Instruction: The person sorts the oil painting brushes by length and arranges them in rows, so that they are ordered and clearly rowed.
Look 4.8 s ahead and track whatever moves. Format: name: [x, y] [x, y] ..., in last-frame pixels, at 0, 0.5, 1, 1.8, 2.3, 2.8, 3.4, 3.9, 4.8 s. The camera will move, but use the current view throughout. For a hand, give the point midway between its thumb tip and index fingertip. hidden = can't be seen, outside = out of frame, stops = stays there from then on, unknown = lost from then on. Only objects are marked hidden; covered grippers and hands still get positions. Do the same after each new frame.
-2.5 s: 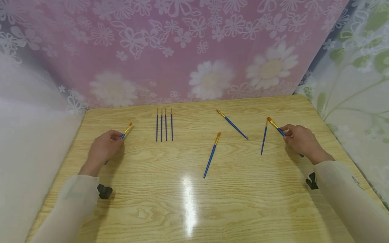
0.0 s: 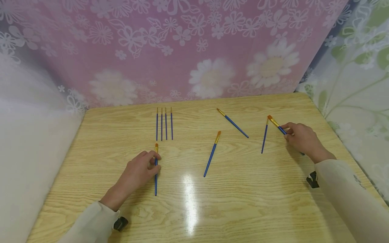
long blue flat paintbrush: [212, 154] [212, 154] [212, 154] [212, 154] [212, 154] [209, 151] [208, 147] [197, 144] [174, 160]
left hand: [164, 163] [163, 159] [179, 150] [211, 148] [220, 148] [218, 149] [215, 147] [206, 143] [182, 155]

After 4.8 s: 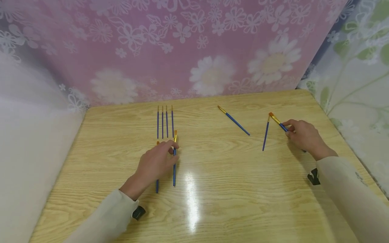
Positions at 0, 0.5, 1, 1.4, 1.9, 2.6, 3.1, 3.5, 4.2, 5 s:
long blue flat paintbrush: [175, 158] [166, 166] stops
long blue wide flat paintbrush: [288, 132] [288, 132] [288, 132] [288, 132] [288, 132] [288, 132] [286, 129] [281, 127] [261, 124] [228, 139]
left hand: [183, 153] [173, 161] [173, 161] [173, 162] [172, 161] [172, 161] [172, 162] [168, 160] [166, 162] [165, 162]
right hand: [288, 129] [288, 128] [288, 129] [288, 128] [288, 128] [288, 129] [286, 126] [279, 123] [261, 122] [229, 139]

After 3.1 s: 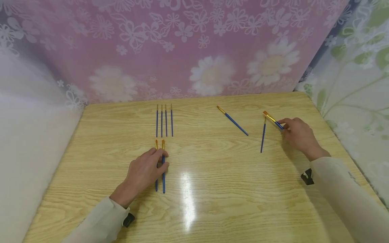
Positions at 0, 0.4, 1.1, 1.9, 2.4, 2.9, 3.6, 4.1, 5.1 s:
long blue wide flat paintbrush: [284, 130] [279, 127] [260, 124] [227, 139] [213, 151] [197, 164] [176, 166] [172, 166] [171, 166]
right hand: [284, 127] [278, 124] [260, 123] [228, 139] [214, 149] [195, 162] [175, 162] [171, 162] [171, 162]

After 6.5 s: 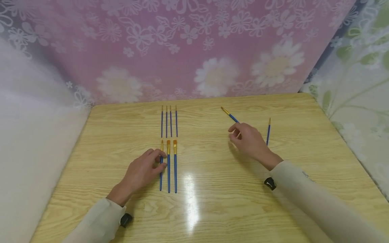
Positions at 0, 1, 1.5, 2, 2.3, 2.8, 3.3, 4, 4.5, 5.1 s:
short thin blue paintbrush: [268, 136] [268, 136] [270, 135] [271, 131] [271, 131] [260, 127] [243, 127] [219, 133] [204, 132] [190, 126]
right hand: [233, 134] [268, 130] [270, 131] [275, 130] [276, 131] [264, 127] [246, 126] [220, 129] [206, 130] [191, 125]

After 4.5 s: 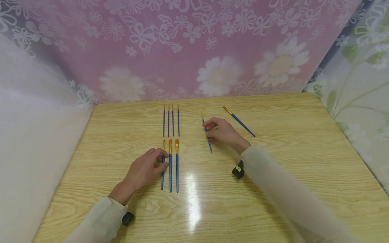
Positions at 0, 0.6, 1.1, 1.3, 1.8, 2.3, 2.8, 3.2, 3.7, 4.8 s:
short thin blue paintbrush: [207, 132] [192, 126] [187, 121] [185, 119] stops
right hand: [208, 129] [193, 124] [189, 119] [188, 116] [186, 118] [186, 117] [202, 116] [215, 114] [230, 116] [243, 120]

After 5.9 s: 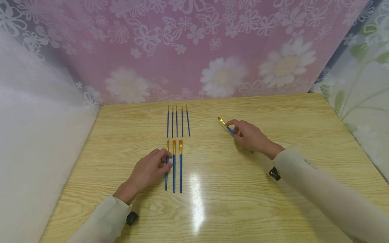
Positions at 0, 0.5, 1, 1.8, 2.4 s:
long blue paintbrush with gold ferrule: [235, 134] [226, 149] [210, 162] [190, 166] [188, 166]
right hand: [234, 130] [224, 146] [210, 158] [190, 162] [188, 162]

